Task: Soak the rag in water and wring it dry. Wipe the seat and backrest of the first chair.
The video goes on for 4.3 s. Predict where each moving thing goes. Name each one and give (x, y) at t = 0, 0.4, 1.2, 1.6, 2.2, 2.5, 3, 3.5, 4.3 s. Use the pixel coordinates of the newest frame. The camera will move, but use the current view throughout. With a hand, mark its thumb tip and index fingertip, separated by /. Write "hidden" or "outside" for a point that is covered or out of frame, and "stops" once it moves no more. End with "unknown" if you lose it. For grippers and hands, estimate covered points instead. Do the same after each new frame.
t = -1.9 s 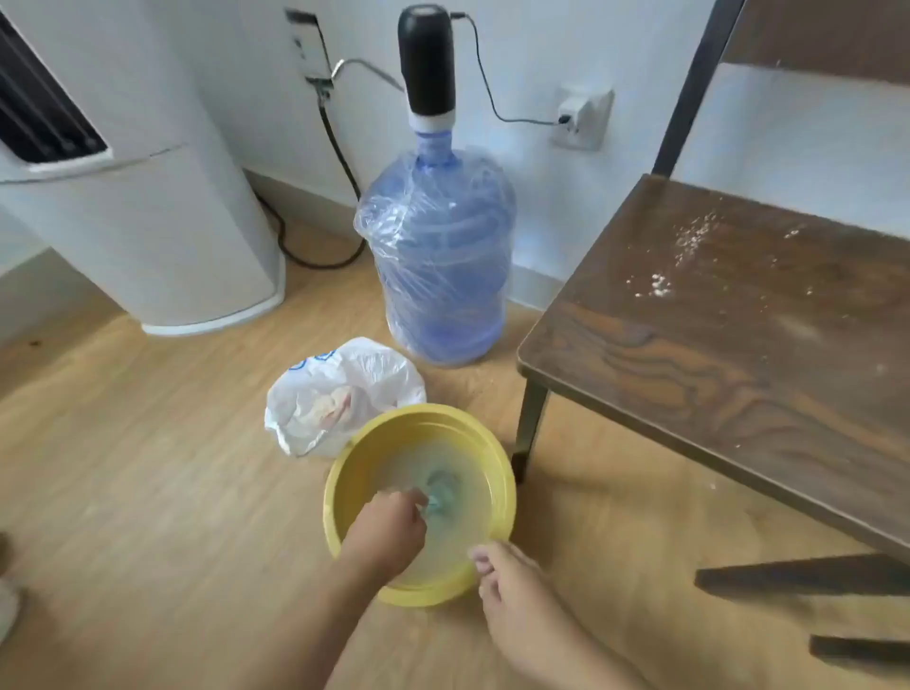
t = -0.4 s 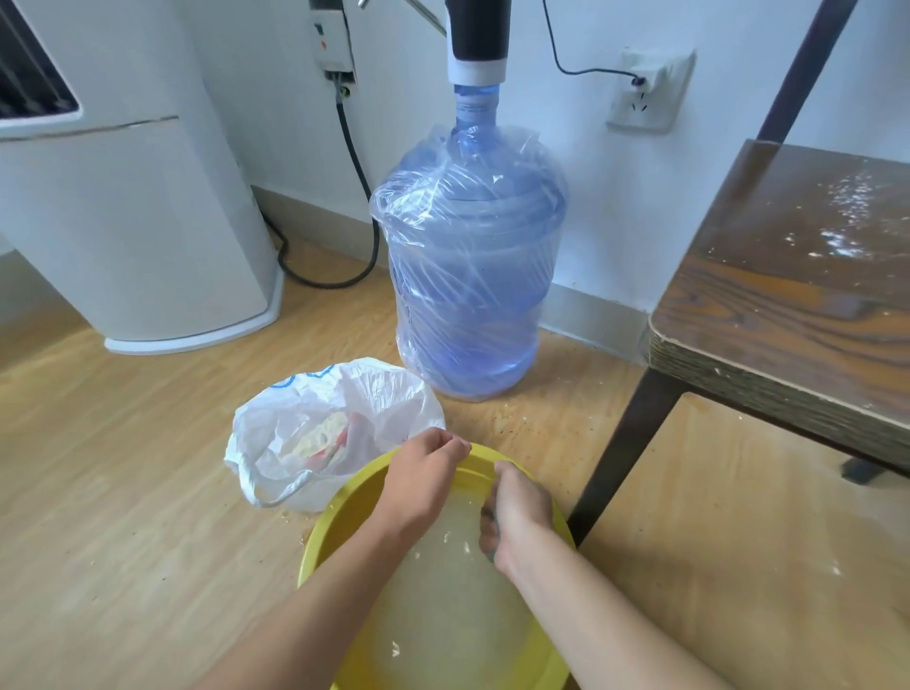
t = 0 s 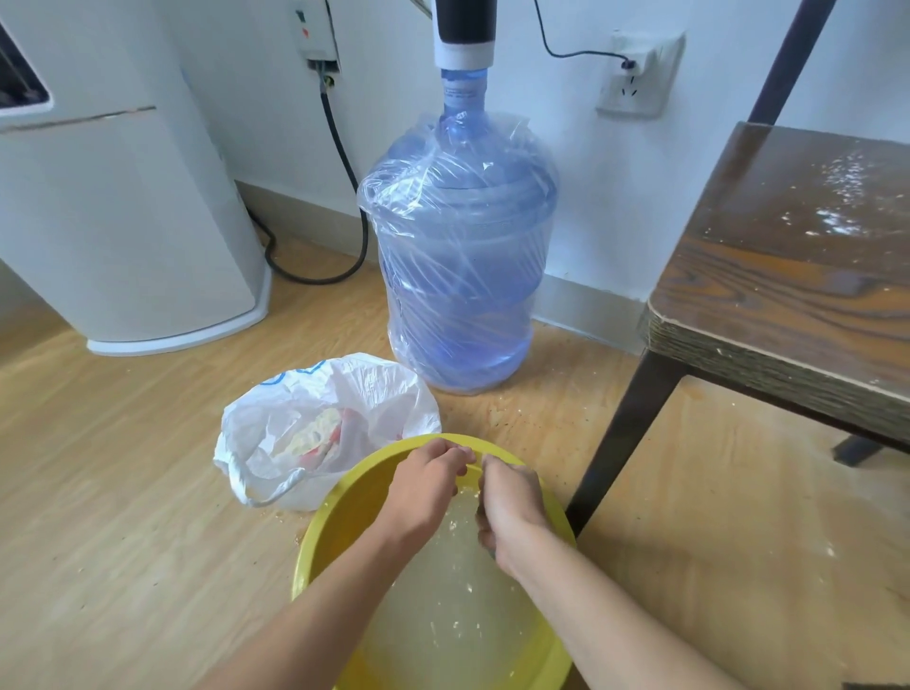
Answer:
small green rag: hidden hidden outside outside outside (758, 146) (867, 159) (733, 238) outside
left hand: (465, 449)/(476, 461) (473, 341)/(496, 374) (743, 178)/(733, 199) (734, 197)/(727, 203) (729, 182)/(736, 188) (682, 200)/(663, 220) (702, 189)/(707, 212) (648, 215)/(676, 211) (723, 222)/(695, 217)
right hand: (489, 464)/(474, 478) (509, 432)/(489, 369) outside outside outside (783, 171)/(782, 169) (901, 159)/(893, 152) (762, 224)/(725, 216) outside

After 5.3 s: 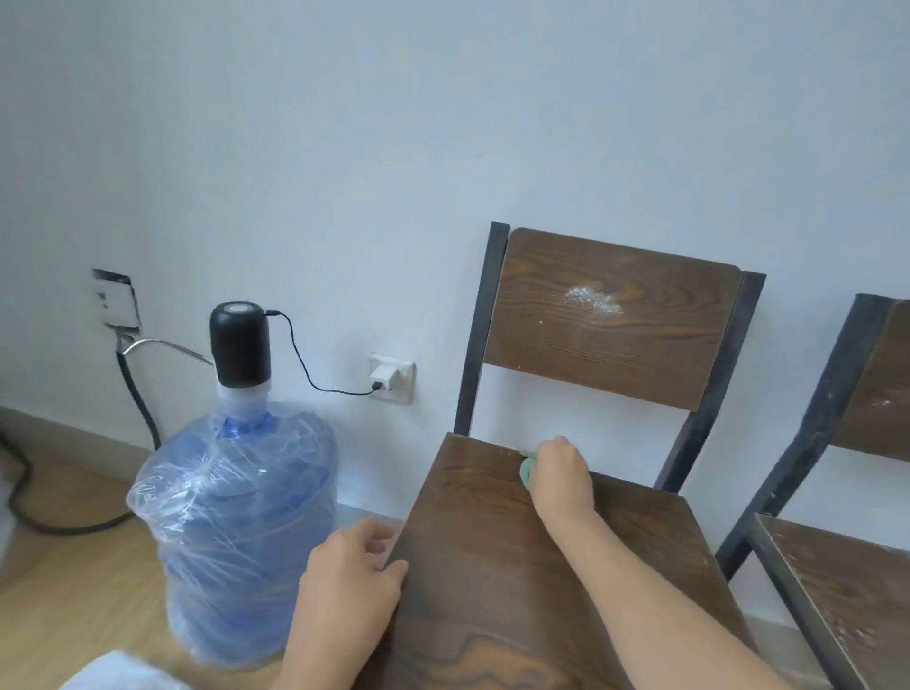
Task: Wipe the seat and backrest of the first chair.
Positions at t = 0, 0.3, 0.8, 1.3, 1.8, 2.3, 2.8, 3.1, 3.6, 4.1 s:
small green rag: (528, 471) (445, 461) (443, 443) (639, 505) (637, 669) outside (697, 575) outside (602, 549) (564, 581)
left hand: (410, 563)/(403, 533) (400, 570)/(399, 552) (398, 574)/(406, 560) (508, 605)/(506, 567) (582, 676)/(587, 624) outside outside outside/(637, 689) outside/(575, 685) (532, 627)/(509, 644)
right hand: (529, 468)/(537, 463) (461, 455)/(456, 460) (459, 437)/(452, 430) (655, 505)/(632, 495) (661, 667)/(623, 646) outside (721, 591)/(697, 582) outside (608, 552)/(594, 540) (566, 578)/(548, 564)

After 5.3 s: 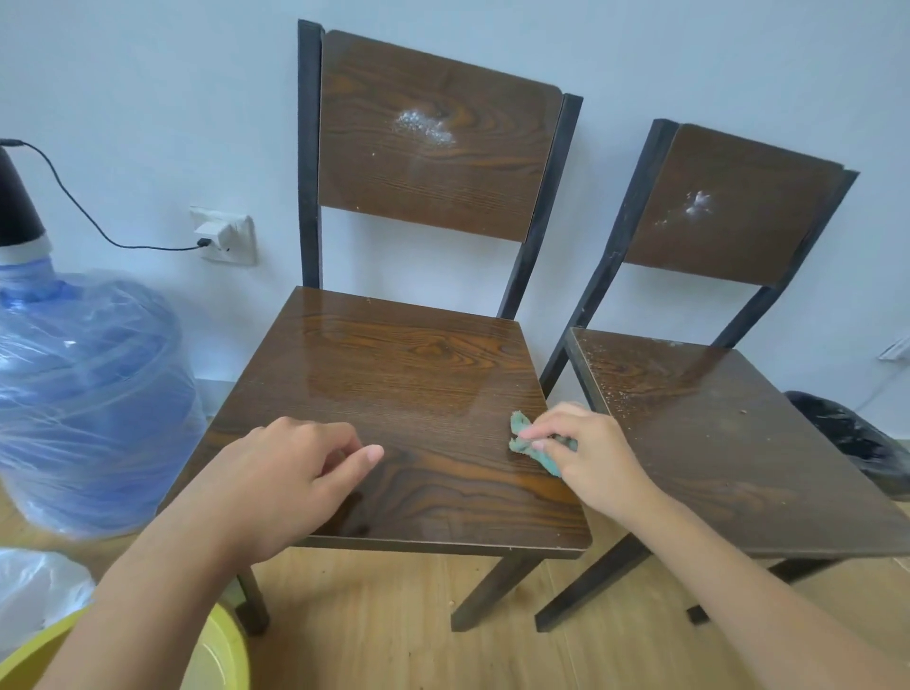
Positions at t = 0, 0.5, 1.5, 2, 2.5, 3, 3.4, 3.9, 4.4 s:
small green rag: (533, 442) (420, 458) (543, 357) (423, 221) (444, 63) (322, 176) (413, 202) (435, 229) (517, 204)
left hand: (379, 438)/(353, 476) (239, 452)/(281, 458) (349, 274)/(351, 256) (298, 131)/(316, 146) (300, 133)/(323, 147) (302, 136)/(329, 158) (299, 133)/(319, 148) (297, 133)/(317, 151) (297, 131)/(309, 148)
right hand: (536, 441)/(519, 432) (424, 453)/(405, 446) (552, 328)/(539, 327) (442, 223)/(422, 208) (466, 79)/(456, 67) (344, 172)/(337, 189) (439, 190)/(420, 186) (467, 217)/(445, 209) (541, 193)/(526, 185)

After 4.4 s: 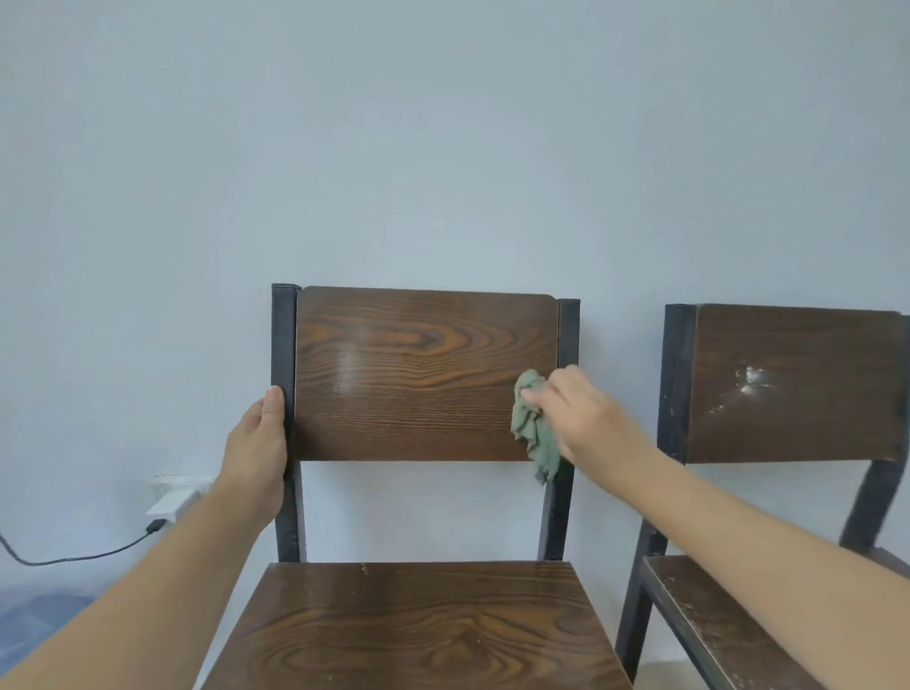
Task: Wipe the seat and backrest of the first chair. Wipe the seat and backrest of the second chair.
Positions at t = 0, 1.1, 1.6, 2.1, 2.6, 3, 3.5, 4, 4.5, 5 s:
small green rag: (535, 421) (833, 607) (694, 560) (733, 649) outside outside outside outside outside outside
left hand: (270, 384)/(289, 393) (508, 481)/(513, 464) (663, 588)/(625, 574) (670, 601)/(635, 587) outside outside outside outside outside outside
right hand: (560, 404)/(540, 398) (823, 566)/(790, 560) (700, 558)/(688, 541) (736, 637)/(705, 624) outside outside outside outside outside outside

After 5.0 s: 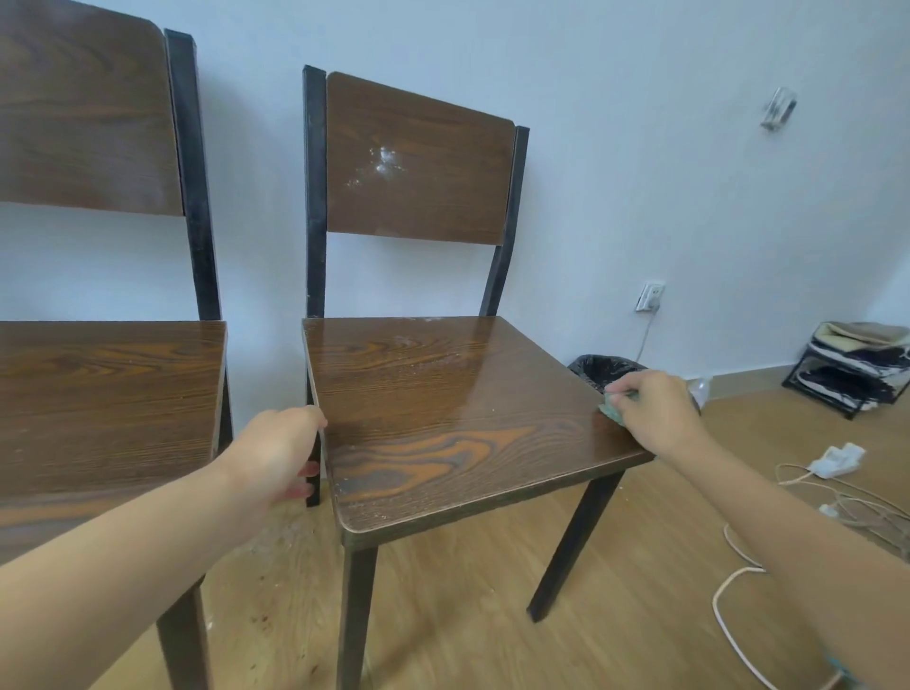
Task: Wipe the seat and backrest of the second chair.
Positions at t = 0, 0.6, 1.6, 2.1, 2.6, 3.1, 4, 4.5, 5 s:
small green rag: (614, 407) (367, 510) (417, 460) (565, 389) (348, 398) (391, 570) (416, 330) (397, 310) (427, 320)
left hand: (323, 422)/(319, 418) (291, 388)/(288, 393) (318, 395)/(309, 399) (300, 400)/(306, 406) (272, 381)/(290, 388) (281, 391)/(288, 400) (286, 339)/(285, 349) (291, 340)/(298, 347) (290, 336)/(292, 345)
right hand: (612, 397)/(605, 395) (347, 457)/(330, 454) (402, 415)/(388, 413) (555, 361)/(549, 364) (338, 386)/(323, 382) (369, 529)/(341, 540) (418, 321)/(413, 324) (409, 314)/(405, 321) (294, 332)/(280, 332)

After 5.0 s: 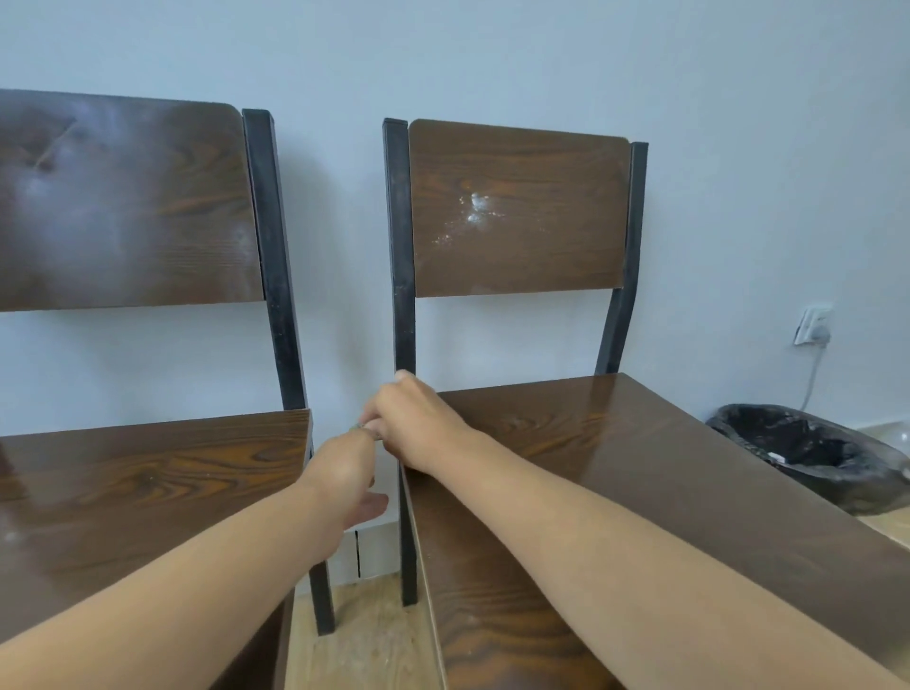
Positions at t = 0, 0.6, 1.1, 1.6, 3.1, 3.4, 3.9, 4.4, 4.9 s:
small green rag: (535, 390) (589, 407) (751, 455) (795, 488) (544, 265) (451, 279) (620, 220) (619, 165) (471, 109)
left hand: (377, 432)/(380, 437) (367, 433)/(365, 438) (399, 485)/(414, 502) (393, 440)/(408, 464) (389, 243)/(411, 264) stops
right hand: (381, 420)/(366, 420) (601, 409)/(594, 414) (772, 461)/(763, 459) (797, 503)/(788, 502) (552, 269)/(554, 264) (473, 279)/(473, 292) (622, 230)/(625, 223) (624, 180)/(625, 174) (491, 139)/(485, 125)

